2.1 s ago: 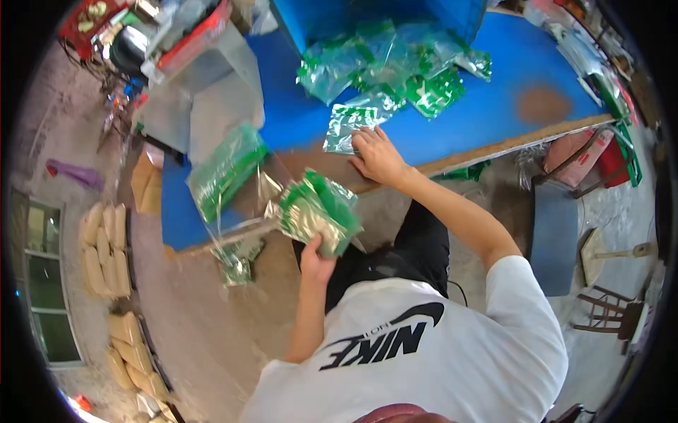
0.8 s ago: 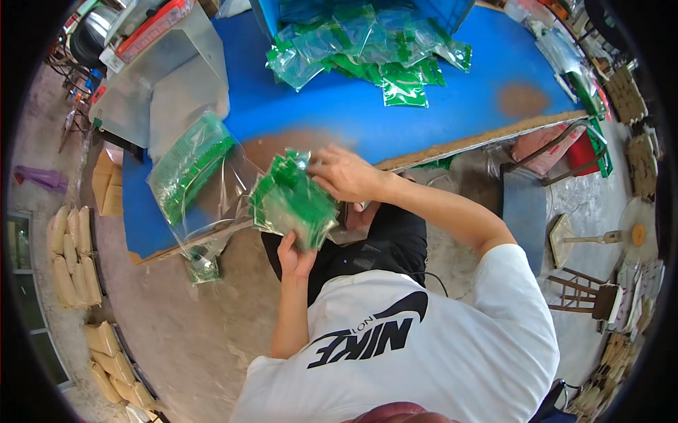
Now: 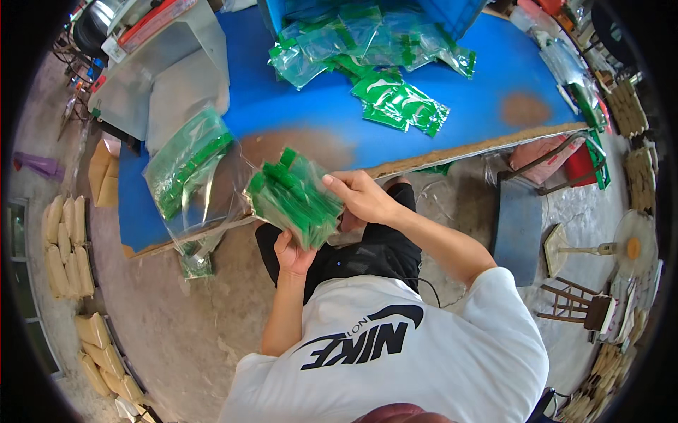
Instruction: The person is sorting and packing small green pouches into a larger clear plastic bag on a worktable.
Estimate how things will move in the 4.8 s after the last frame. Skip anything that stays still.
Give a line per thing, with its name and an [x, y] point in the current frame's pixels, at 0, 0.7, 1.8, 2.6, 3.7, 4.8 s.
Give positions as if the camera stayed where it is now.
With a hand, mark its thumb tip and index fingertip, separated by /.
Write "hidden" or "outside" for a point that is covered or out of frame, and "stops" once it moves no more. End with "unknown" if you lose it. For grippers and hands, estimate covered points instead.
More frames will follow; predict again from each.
stack of green pouches: [296, 199] [302, 210] [299, 214] [305, 211] [313, 208] [287, 215]
small green pouch: [415, 109] [395, 105] [395, 115] [372, 122] [390, 104] hidden
left hand: [284, 230]/[296, 206] [293, 239]/[301, 216] [290, 242]/[299, 221] [297, 238]/[307, 218] [304, 231]/[311, 211] [285, 248]/[286, 221]
right hand: [325, 184]/[329, 191] [395, 99]/[386, 89] [400, 94]/[406, 85] [370, 129]/[364, 128] [397, 101]/[394, 89] [306, 133]/[309, 105]

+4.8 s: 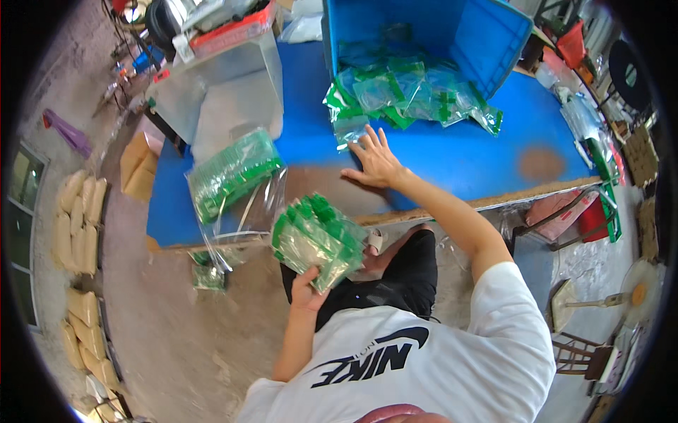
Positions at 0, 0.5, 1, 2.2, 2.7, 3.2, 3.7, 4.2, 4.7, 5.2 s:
stack of green pouches: [319, 240] [320, 230] [342, 164] [342, 154] [351, 163] [362, 171] [363, 210] [360, 247] [364, 168] [332, 186]
left hand: [313, 270]/[316, 246] [322, 254]/[324, 236] [340, 186]/[334, 168] [350, 176]/[324, 134] [364, 190]/[334, 145] [369, 205]/[345, 165] [352, 238]/[356, 200] [350, 248]/[331, 209] [277, 210]/[268, 181] [227, 218]/[224, 212]
right hand: [347, 168]/[352, 142] [341, 221]/[349, 191] [354, 198]/[366, 143] [348, 192]/[359, 146] [353, 193]/[361, 155] [365, 208]/[366, 178] [381, 208]/[345, 239] [366, 262]/[378, 206] [365, 188]/[395, 149] [339, 202]/[359, 157]

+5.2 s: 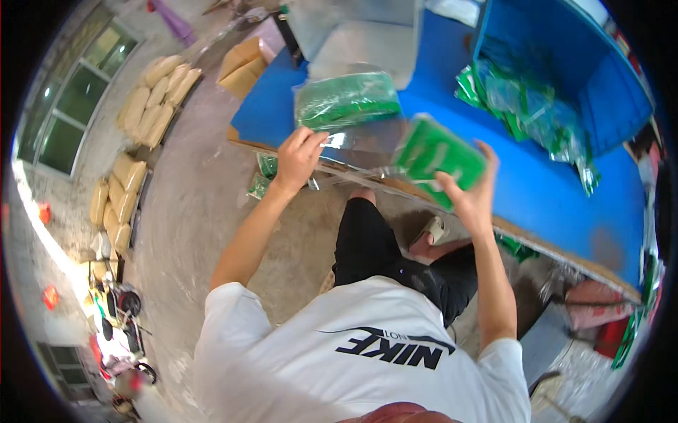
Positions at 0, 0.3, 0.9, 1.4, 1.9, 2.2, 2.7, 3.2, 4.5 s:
stack of green pouches: [440, 161] [405, 148] [385, 124] [397, 131] [407, 131] hidden hidden hidden hidden
large clear plastic bag of pouches: [347, 116] [363, 117] [375, 143] [395, 143] [407, 149] [409, 152] [420, 155] [419, 153] [403, 158]
left hand: [327, 143]/[327, 136] [369, 137]/[366, 135] [337, 103]/[330, 94] [361, 103]/[373, 98] [381, 131]/[381, 110] [379, 162]/[371, 116] [383, 143]/[380, 125] [386, 150]/[382, 128] [388, 149]/[379, 124]
right hand: [440, 177]/[474, 148] [407, 149]/[418, 143] [394, 117]/[401, 125] [419, 121]/[439, 126] [410, 145]/[442, 142] [417, 148]/[442, 143] [433, 154]/[446, 141] [430, 152]/[452, 134] [397, 182]/[396, 189]

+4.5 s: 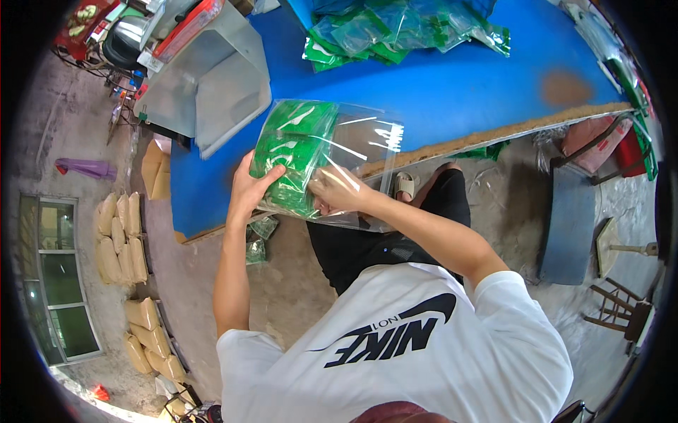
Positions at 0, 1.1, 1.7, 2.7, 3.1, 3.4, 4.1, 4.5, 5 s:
large clear plastic bag of pouches: [309, 159] [312, 158] [317, 159] [313, 148] [324, 135] [331, 135] [309, 135] stops
left hand: [282, 168]/[266, 151] [289, 149]/[275, 122] [296, 151]/[278, 121] [288, 150]/[279, 114] [321, 135]/[327, 107] [302, 135]/[301, 108] [300, 225]/[284, 215] [312, 224]/[301, 218] [310, 229]/[316, 230]
right hand: [308, 188]/[316, 193] [325, 120]/[334, 133] [319, 136]/[328, 143] [306, 175]/[310, 173] [303, 195]/[300, 184] [305, 190]/[305, 181] [303, 183]/[303, 176] [307, 190]/[302, 177] [318, 219]/[310, 212]

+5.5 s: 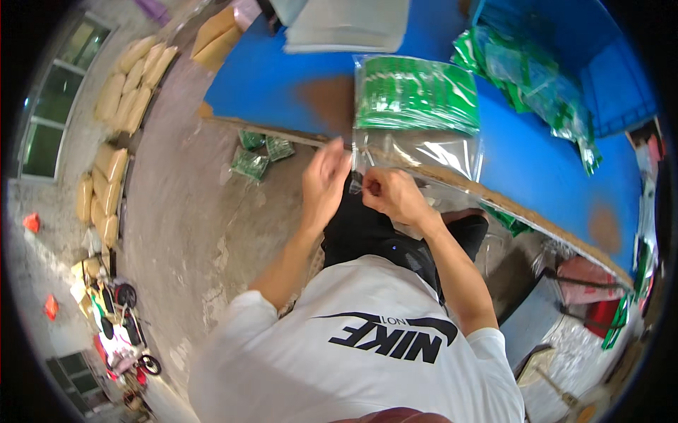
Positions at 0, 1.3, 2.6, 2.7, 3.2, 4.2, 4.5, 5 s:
large clear plastic bag of pouches: [417, 108] [416, 115] [442, 102] [441, 101] [422, 135] [412, 156] [393, 173] [283, 218]
left hand: [351, 157]/[341, 140] [342, 161]/[358, 157] [353, 25]/[360, 29] [355, 13]/[360, 19] [333, 106]/[331, 121] [363, 150]/[314, 124] [326, 170]/[335, 163] [264, 218]/[283, 213]
right hand: [366, 194]/[370, 189] [478, 184]/[475, 171] [537, 90]/[530, 91] [531, 73]/[521, 76] [482, 151]/[477, 176] [448, 140]/[480, 127] [434, 135]/[436, 145] [407, 219]/[405, 226]

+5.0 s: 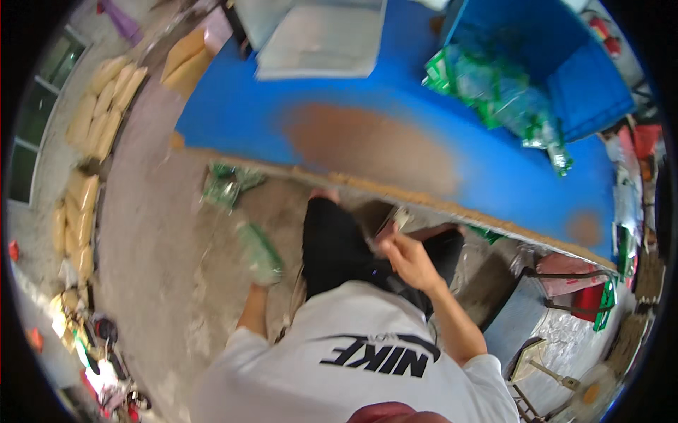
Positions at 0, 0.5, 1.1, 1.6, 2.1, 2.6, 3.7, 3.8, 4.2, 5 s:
large clear plastic bag of pouches: [260, 252] [227, 191] stops
small green and clear pouch: hidden hidden hidden hidden hidden hidden [323, 184] [329, 186] [353, 190] [349, 195]
small green and clear pouch: hidden hidden hidden hidden hidden hidden [438, 149] [438, 149] [427, 152] [369, 177]
pile of loose green pouches: [498, 93] [498, 93] [490, 95] [486, 103] [469, 109] [464, 122] [479, 126] stops
left hand: [240, 251]/[258, 245] [201, 191]/[202, 188] [339, 158]/[326, 124] [337, 152]/[323, 119] [337, 156]/[322, 125] [338, 150]/[323, 123] [327, 210]/[328, 202] [332, 215]/[335, 206] [358, 206]/[360, 200] [352, 214]/[353, 198]
right hand: [384, 244]/[382, 251] [426, 220]/[434, 207] [465, 79]/[489, 65] [443, 104]/[473, 86] [494, 93]/[516, 88] [471, 108]/[497, 105] [377, 204]/[383, 180] [388, 196]/[392, 181] [418, 179]/[423, 161] [402, 190]/[424, 162]

